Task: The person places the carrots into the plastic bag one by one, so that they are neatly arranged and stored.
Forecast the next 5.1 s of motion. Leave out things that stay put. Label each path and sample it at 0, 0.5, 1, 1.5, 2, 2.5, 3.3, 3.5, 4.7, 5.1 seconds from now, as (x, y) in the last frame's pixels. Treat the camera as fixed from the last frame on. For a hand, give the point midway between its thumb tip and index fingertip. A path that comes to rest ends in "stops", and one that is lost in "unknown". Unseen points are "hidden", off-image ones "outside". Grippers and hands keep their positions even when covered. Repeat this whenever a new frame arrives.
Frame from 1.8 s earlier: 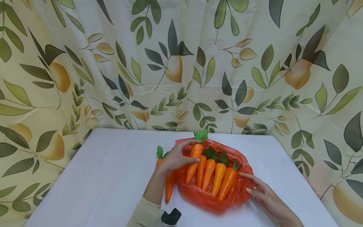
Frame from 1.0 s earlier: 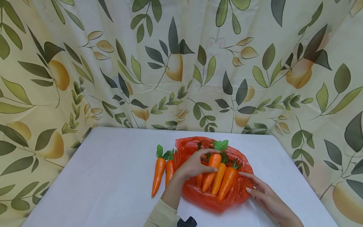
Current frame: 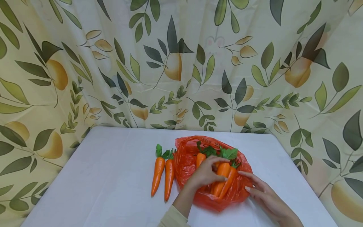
left hand: (235, 170) (235, 170) (233, 170) (229, 166) (220, 161) (203, 152) (175, 151) (170, 152) (164, 161) (168, 163)

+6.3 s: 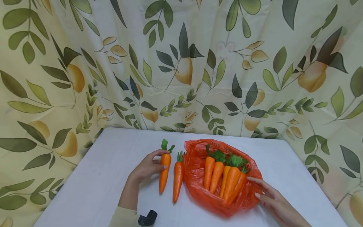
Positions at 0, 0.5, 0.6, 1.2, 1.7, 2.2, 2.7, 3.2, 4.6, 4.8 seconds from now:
orange carrot with rounded green leaves: (164, 172) (167, 163) (168, 162) (174, 157) (183, 157) (192, 161) (199, 161) (207, 165) (220, 178) (221, 179)
left hand: (174, 161) (177, 152) (178, 150) (184, 145) (195, 147) (203, 150) (211, 151) (219, 155) (233, 169) (233, 169)

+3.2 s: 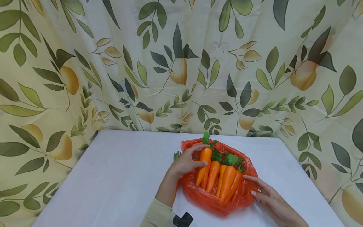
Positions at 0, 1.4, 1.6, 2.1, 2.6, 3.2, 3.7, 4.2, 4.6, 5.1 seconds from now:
orange carrot with rounded green leaves: (203, 165) (216, 176) stops
left hand: (215, 154) (229, 168) (229, 168) (228, 166) (227, 167) (228, 167) (226, 165) (218, 160) (210, 158) (194, 153)

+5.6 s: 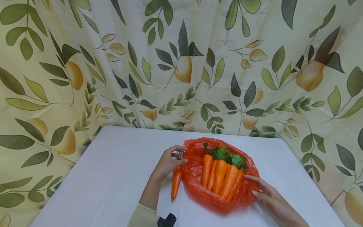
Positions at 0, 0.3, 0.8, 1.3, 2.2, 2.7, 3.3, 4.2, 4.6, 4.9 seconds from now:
orange carrot with spiky green stems: (176, 179) (176, 179) (176, 179) (177, 178) (176, 180) (174, 181) (173, 177) (177, 159) (178, 156) (180, 155)
left hand: (193, 155) (190, 156) (186, 160) (186, 164) (185, 167) (183, 167) (182, 162) (181, 144) (183, 141) (186, 140)

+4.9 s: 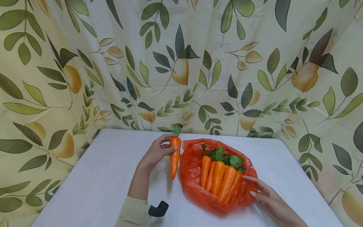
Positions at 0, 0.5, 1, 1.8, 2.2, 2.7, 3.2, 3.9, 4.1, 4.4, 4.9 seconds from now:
orange carrot with spiky green stems: (175, 156) (181, 158) (188, 158) (200, 163) (206, 164) (208, 168) (208, 172) (209, 174) stops
left hand: (184, 142) (191, 143) (199, 145) (211, 150) (217, 150) (219, 156) (218, 160) (220, 164) (220, 164) (220, 164) (218, 161)

